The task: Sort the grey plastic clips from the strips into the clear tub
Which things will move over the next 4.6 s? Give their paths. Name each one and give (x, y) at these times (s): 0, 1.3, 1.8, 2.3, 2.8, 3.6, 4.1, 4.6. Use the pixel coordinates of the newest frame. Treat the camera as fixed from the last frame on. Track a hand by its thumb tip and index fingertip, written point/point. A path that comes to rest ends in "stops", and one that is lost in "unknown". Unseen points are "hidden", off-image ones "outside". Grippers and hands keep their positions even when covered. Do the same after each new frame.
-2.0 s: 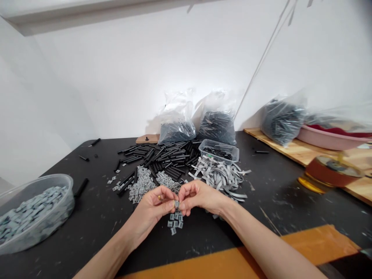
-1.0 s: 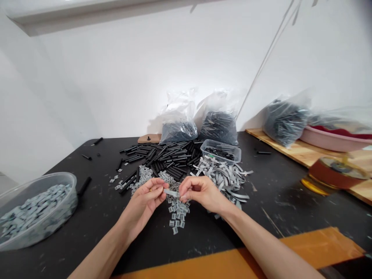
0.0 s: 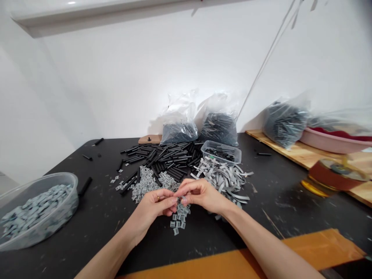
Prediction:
left hand: (178, 199)/(180, 201) (177, 196)/(178, 193) (179, 197)/(179, 192) (178, 197)/(180, 195) (179, 199)/(180, 198) (178, 199)/(177, 200) (176, 196)/(175, 195) (178, 199)/(177, 197)
right hand: (183, 202)/(176, 196) (179, 198)/(180, 190) (179, 195)/(180, 188) (180, 198)/(180, 189) (182, 201)/(185, 190) (184, 202)/(189, 190) (181, 202)/(186, 190) (181, 203)/(186, 193)

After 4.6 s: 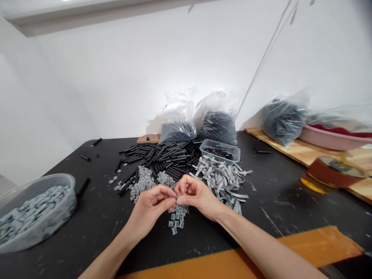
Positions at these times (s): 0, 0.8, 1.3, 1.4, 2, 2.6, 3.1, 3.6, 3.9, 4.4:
grey plastic clip with strip: (176, 198) (173, 194) (162, 186) (135, 170) hidden hidden hidden hidden hidden hidden
grey plastic clip: hidden hidden hidden hidden (162, 195) (169, 188) (175, 191) (175, 195) stops
grey fabric strip: hidden hidden hidden hidden (188, 182) (185, 183) (178, 188) (178, 192) stops
left hand: (176, 199)/(175, 197) (174, 195)/(172, 193) (160, 187)/(159, 186) (144, 179)/(143, 177) (162, 195)/(166, 194) (168, 189)/(170, 186) (171, 191)/(173, 188) (173, 193)/(175, 190) (173, 194)/(176, 190) (175, 194)/(178, 190)
right hand: (178, 202)/(184, 193) (176, 194)/(176, 195) (189, 181)/(188, 180) (197, 177)/(197, 177) (197, 185)/(195, 188) (190, 185)/(189, 184) (179, 193)/(180, 194) (178, 195)/(180, 196) (178, 196)/(180, 196) (177, 197)/(181, 192)

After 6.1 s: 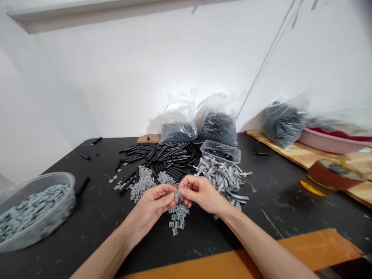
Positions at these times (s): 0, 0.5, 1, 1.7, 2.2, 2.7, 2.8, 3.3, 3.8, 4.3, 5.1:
grey fabric strip: (178, 194) (177, 192) (176, 193) (171, 189) (174, 190) (177, 197) (177, 197) (177, 194) (176, 192) (175, 193) (173, 195)
left hand: (176, 195)/(176, 191) (175, 193)/(175, 191) (175, 192)/(174, 192) (167, 185)/(168, 179) (174, 189)/(175, 192) (178, 195)/(178, 198) (177, 194)/(177, 197) (177, 194)/(179, 192) (176, 194)/(178, 191) (178, 195)/(181, 191) (178, 197)/(180, 195)
right hand: (179, 191)/(181, 193) (179, 190)/(180, 194) (177, 195)/(177, 193) (183, 190)/(183, 195) (178, 195)/(179, 193) (180, 198)/(178, 197) (180, 199)/(179, 198) (179, 196)/(182, 193) stops

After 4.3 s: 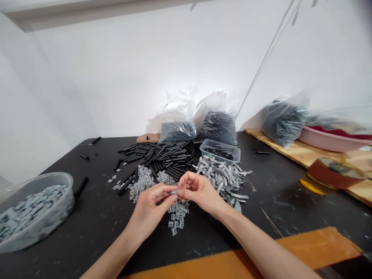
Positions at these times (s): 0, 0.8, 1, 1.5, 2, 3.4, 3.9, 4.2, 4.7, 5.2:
right hand: (177, 193)/(181, 188) (177, 196)/(184, 190) (179, 195)/(184, 190) (179, 197)/(186, 191) (180, 201)/(189, 192) (203, 181)/(194, 179) (199, 183)/(193, 186) unknown

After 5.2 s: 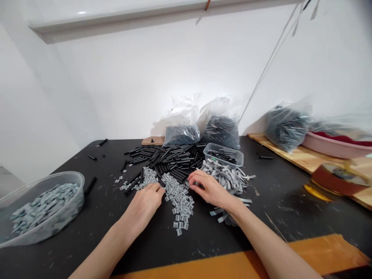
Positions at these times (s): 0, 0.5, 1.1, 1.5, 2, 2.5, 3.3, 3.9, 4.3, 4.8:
grey plastic clip: hidden hidden hidden (174, 194) (177, 189) (179, 193) (181, 195) (181, 195) (181, 196) (182, 201)
grey fabric strip: (188, 184) (186, 183) (183, 186) (184, 187) (181, 190) (180, 191) (183, 192) (183, 193) (185, 197) (183, 201)
left hand: (160, 195)/(163, 198) (162, 195)/(163, 201) (171, 190)/(176, 193) (170, 193)/(175, 196) (173, 187)/(175, 183) (178, 192)/(180, 186) (180, 194)/(183, 189) (182, 194)/(185, 189) (180, 194)/(182, 193) (181, 199)/(184, 198)
right hand: (192, 185)/(191, 187) (189, 186)/(190, 187) (188, 189)/(188, 190) (187, 190)/(188, 192) (184, 193)/(184, 195) (181, 194)/(181, 197) (185, 194)/(183, 195) (184, 197)/(185, 191) (189, 201)/(184, 195) (190, 205)/(185, 205)

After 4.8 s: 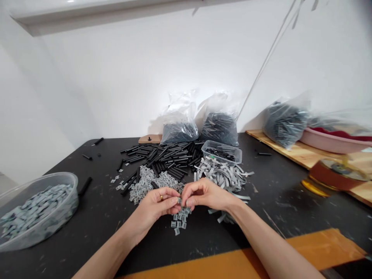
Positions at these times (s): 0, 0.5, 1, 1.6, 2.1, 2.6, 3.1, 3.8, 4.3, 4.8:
grey fabric strip: (181, 200) (181, 201) (182, 203) (183, 206) (182, 202) (174, 191) (178, 193) (178, 199) stops
left hand: (179, 198)/(181, 197) (180, 198)/(179, 197) (182, 200)/(181, 200) (184, 203)/(182, 204) (181, 199)/(181, 200) (168, 185)/(170, 183) (177, 194)/(176, 196) (180, 199)/(177, 197) (178, 196)/(180, 192) (178, 197)/(179, 195)
right hand: (188, 204)/(183, 205) (188, 202)/(184, 200) (186, 206)/(184, 202) (187, 210)/(185, 206) (182, 205)/(182, 198) (184, 198)/(184, 198) (180, 204)/(181, 203) (181, 201)/(180, 199) (181, 199)/(182, 196) (179, 200)/(179, 193)

